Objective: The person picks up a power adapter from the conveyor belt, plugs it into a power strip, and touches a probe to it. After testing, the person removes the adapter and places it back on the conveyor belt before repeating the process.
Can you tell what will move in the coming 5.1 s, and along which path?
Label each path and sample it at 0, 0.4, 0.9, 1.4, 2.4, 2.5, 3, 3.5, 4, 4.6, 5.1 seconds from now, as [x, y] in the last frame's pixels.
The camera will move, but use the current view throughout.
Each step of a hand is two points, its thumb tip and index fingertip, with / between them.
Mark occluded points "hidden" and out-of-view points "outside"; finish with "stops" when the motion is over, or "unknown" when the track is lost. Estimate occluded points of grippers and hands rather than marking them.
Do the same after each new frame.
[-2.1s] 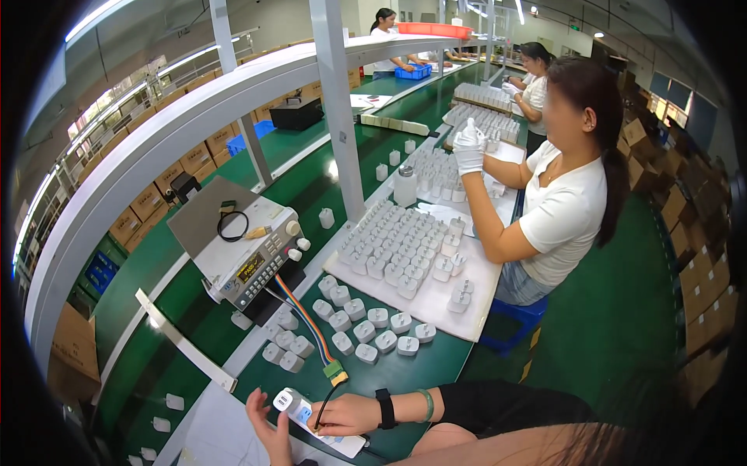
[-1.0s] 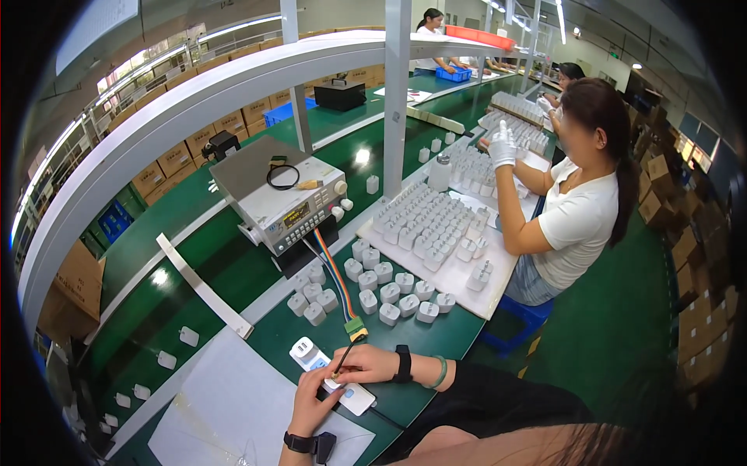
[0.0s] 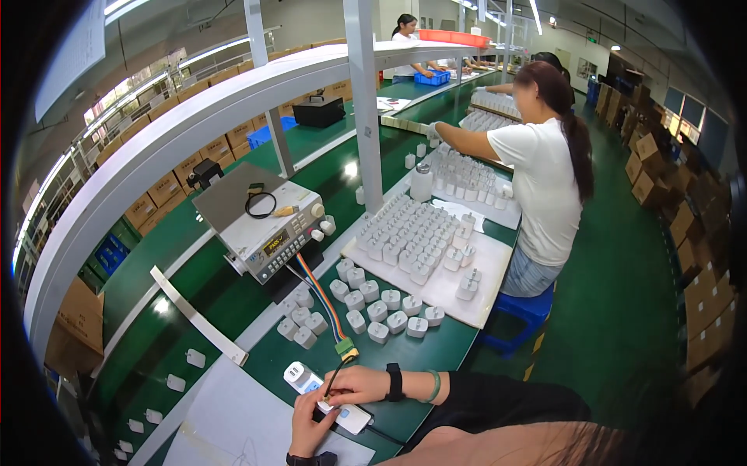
test probe with black cable: [326, 396] [328, 398] [331, 394] [343, 389] [303, 371] [301, 374] [291, 379] [289, 367] [284, 371] [293, 369] [299, 370]
white power adapter: [326, 404] [328, 405] [326, 405] [325, 401] [212, 320] [222, 312] [259, 301] stops
white power adapter: [195, 358] [195, 358] [195, 358] [195, 358] [195, 358] [195, 358] [205, 347] [226, 405] [220, 404] [320, 398] [328, 402]
left hand: [338, 413]/[324, 392] [341, 416]/[326, 392] [341, 413]/[325, 391] [351, 404]/[340, 386] [243, 326]/[228, 308] [248, 320]/[234, 303] [205, 355]/[196, 347] [226, 415]/[215, 398] [232, 414]/[216, 395] [333, 411]/[311, 399] [311, 399]/[292, 379]
right hand: [333, 404]/[328, 395] [335, 406]/[331, 398] [338, 403]/[336, 394] [343, 396]/[339, 390] [305, 374]/[297, 371] [306, 378]/[298, 374] [296, 383]/[294, 381] [294, 374]/[291, 370] [291, 377]/[289, 375] [297, 375]/[295, 370] [303, 374]/[301, 373]

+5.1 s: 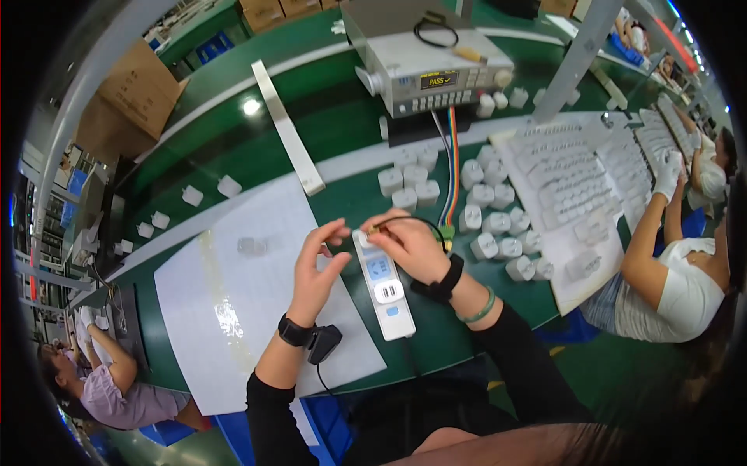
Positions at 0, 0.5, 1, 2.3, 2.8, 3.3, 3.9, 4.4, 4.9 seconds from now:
test probe with black cable: [372, 230] [404, 236] [397, 283] [389, 284] [386, 281] [387, 281] [381, 224] [367, 227] [374, 230]
white power adapter: [366, 239] [371, 232] [347, 208] [370, 129] [370, 129] [370, 129] [370, 129] hidden hidden
white power adapter: [389, 292] [389, 292] [389, 292] [389, 292] [389, 292] [385, 293] [385, 292] [333, 114] [374, 117]
white power adapter: [229, 186] [229, 186] [229, 186] [301, 213] [369, 231] stops
white power adapter: [193, 196] [193, 196] [193, 196] [193, 196] [193, 196] [193, 196] [193, 196] [193, 196] [245, 213]
left hand: [364, 269]/[356, 235] [373, 248]/[371, 220] [357, 226]/[347, 191] [308, 226]/[292, 194] [368, 245]/[363, 218] [370, 294]/[372, 264] [389, 301]/[395, 275] [318, 138]/[319, 113] [260, 142]/[255, 142]
right hand: [375, 237]/[372, 234] [408, 239]/[397, 234] [394, 292]/[389, 283] [390, 295]/[383, 283] [387, 293]/[379, 280] [388, 293]/[384, 282] [385, 230]/[381, 226] [370, 236]/[367, 229] [370, 240]/[367, 233]

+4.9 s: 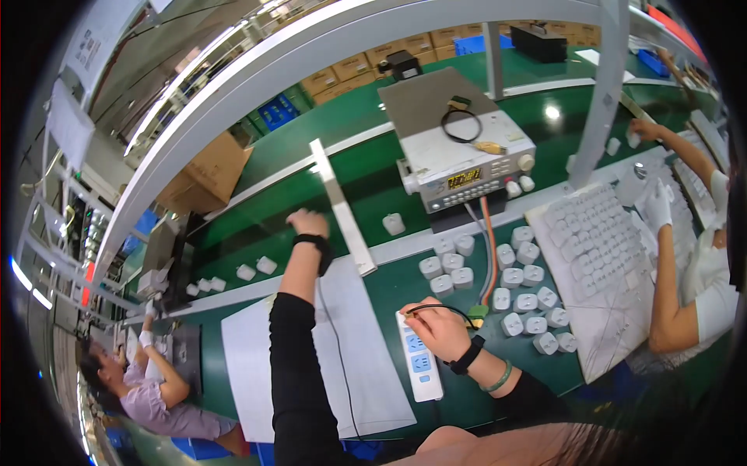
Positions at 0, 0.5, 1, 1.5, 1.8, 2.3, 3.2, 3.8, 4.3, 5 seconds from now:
test probe with black cable: [411, 312] [413, 302] [408, 305] [409, 297] [430, 337] [428, 351] [416, 359] [421, 357] [424, 358] [415, 308]
white power adapter: [405, 318] [405, 318] [405, 318] [403, 317] [407, 314] [365, 253] [377, 242] stops
white power adapter: [319, 314] [375, 335] [415, 365] [411, 368] [411, 368] [411, 368] [411, 368] [411, 368] [410, 366] [327, 285]
white power adapter: [266, 266] [266, 266] [266, 266] [266, 266] [266, 266] [266, 266] [306, 234] [408, 317] stops
left hand: [318, 225]/[315, 224] [375, 333]/[368, 304] [421, 365]/[416, 342] [408, 324]/[402, 299] [415, 321]/[413, 298] [386, 255]/[378, 225] [310, 240]/[308, 228] [406, 326]/[410, 298] [421, 369]/[425, 345] [373, 275]/[366, 245]
right hand: [407, 321]/[405, 315] [412, 311]/[413, 303] [410, 315]/[408, 305] [409, 307]/[402, 301] [428, 346]/[423, 339] [427, 360]/[423, 352] [420, 366]/[414, 357] [421, 366]/[415, 355] [422, 363]/[417, 355] [417, 314]/[414, 310]

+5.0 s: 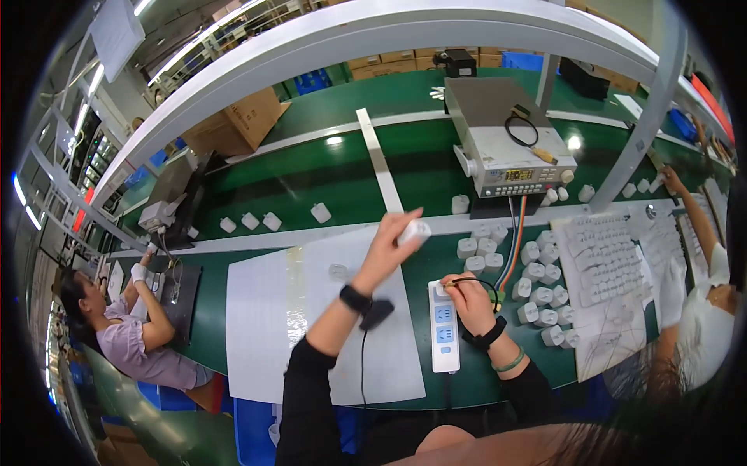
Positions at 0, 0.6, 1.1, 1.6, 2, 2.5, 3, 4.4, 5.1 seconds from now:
test probe with black cable: [449, 283] [449, 286] [451, 280] [445, 283] [459, 276] [451, 327] [453, 330] [449, 327] [447, 282]
white power adapter: [414, 233] [472, 203] [472, 203] [472, 203] [472, 203] [472, 203] [472, 203] hidden hidden
white power adapter: [441, 290] [441, 290] [441, 290] [441, 290] [441, 289] [429, 267] [424, 206] [459, 202] [459, 202]
white power adapter: [320, 213] [320, 213] [396, 247] [449, 335] [445, 333] [445, 333] [445, 333] [445, 333] [431, 309]
left hand: [419, 244]/[418, 214] [366, 190]/[364, 191] [387, 262]/[381, 240] [437, 342]/[441, 321] [438, 302]/[439, 278] [433, 278]/[432, 254] [415, 208]/[415, 195] [437, 320]/[434, 294] [431, 321]/[434, 294]
right hand: [451, 289]/[447, 285] [447, 291]/[443, 286] [449, 287]/[445, 283] [443, 290]/[441, 285] [456, 286]/[450, 280] [451, 334]/[448, 328] [451, 338]/[448, 330] [449, 332]/[446, 325] [447, 288]/[445, 283]

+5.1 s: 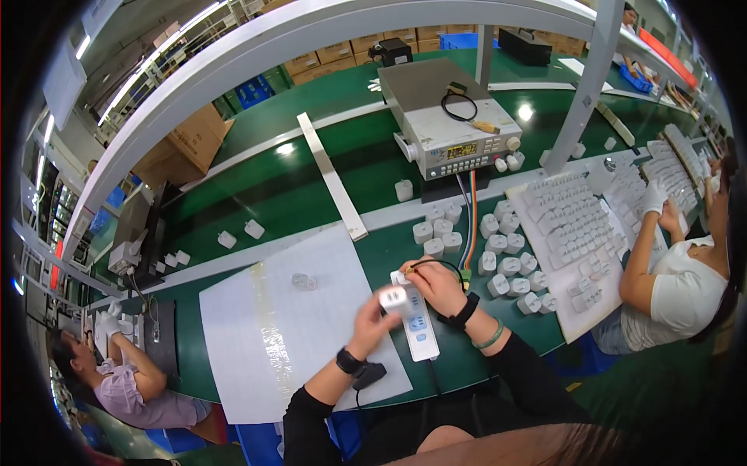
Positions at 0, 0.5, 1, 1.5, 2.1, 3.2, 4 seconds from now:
test probe with black cable: [410, 270] [410, 274] [399, 277] [404, 272] [405, 270] [421, 313] hidden
white power adapter: [394, 301] [376, 194] [384, 194] [384, 194] [384, 194] [384, 194] hidden
white power adapter: [400, 277] [400, 277] [400, 277] [400, 277] [400, 277] [377, 187] [412, 189]
white power adapter: [254, 230] [254, 230] [358, 287] [412, 312] [415, 321] stops
left hand: [402, 311]/[400, 284] [371, 202]/[373, 184] [266, 222]/[261, 221] [406, 327]/[404, 300] [400, 297]/[397, 269] [366, 193]/[363, 173] [288, 204]/[290, 193]
right hand: [411, 276]/[409, 272] [410, 279]/[405, 275] [407, 279]/[402, 275] [407, 277]/[402, 272] [408, 278]/[405, 271] [421, 322]/[413, 315] [404, 312]/[399, 305]

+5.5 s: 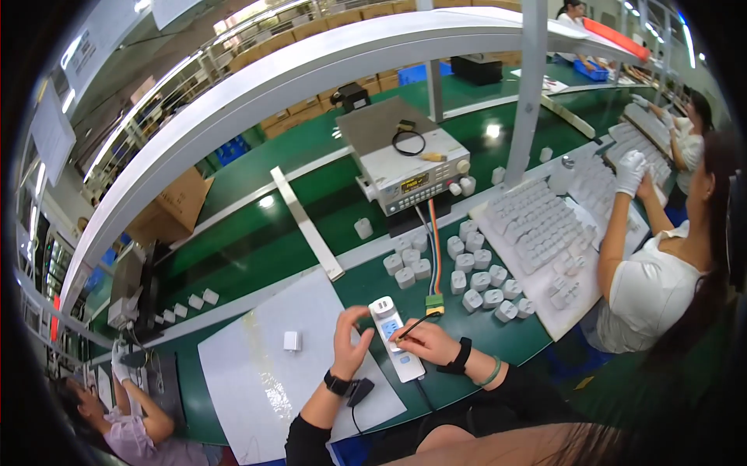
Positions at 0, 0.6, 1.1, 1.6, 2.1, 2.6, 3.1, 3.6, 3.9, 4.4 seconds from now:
test probe with black cable: [398, 339] [388, 293] [386, 301] [385, 298] [382, 293] [382, 295] [382, 296] [405, 332] [406, 336] [406, 340]
white power adapter: [292, 341] [292, 341] [293, 341] [293, 340] [350, 335] [394, 338] stops
white power adapter: [394, 345] [398, 340] [340, 228] [355, 229] stops
white power adapter: [382, 308] [382, 308] [382, 308] [382, 308] [382, 308] [382, 308] [379, 308] [386, 302] [356, 271] [356, 234]
left hand: [382, 333]/[372, 309] [402, 352]/[402, 331] [347, 238]/[340, 218] [302, 328]/[295, 312] [354, 343]/[351, 316] [402, 352]/[402, 327] [384, 314]/[379, 295] [391, 312]/[386, 295] [366, 282]/[356, 260] [346, 239]/[346, 217]
right hand: [403, 342]/[397, 336] [389, 298]/[385, 293] [389, 305]/[383, 301] [388, 302]/[383, 299] [386, 299]/[385, 297] [385, 304]/[380, 295] [385, 305]/[382, 297] [407, 335]/[400, 333] [405, 343]/[399, 337] [409, 344]/[401, 337]

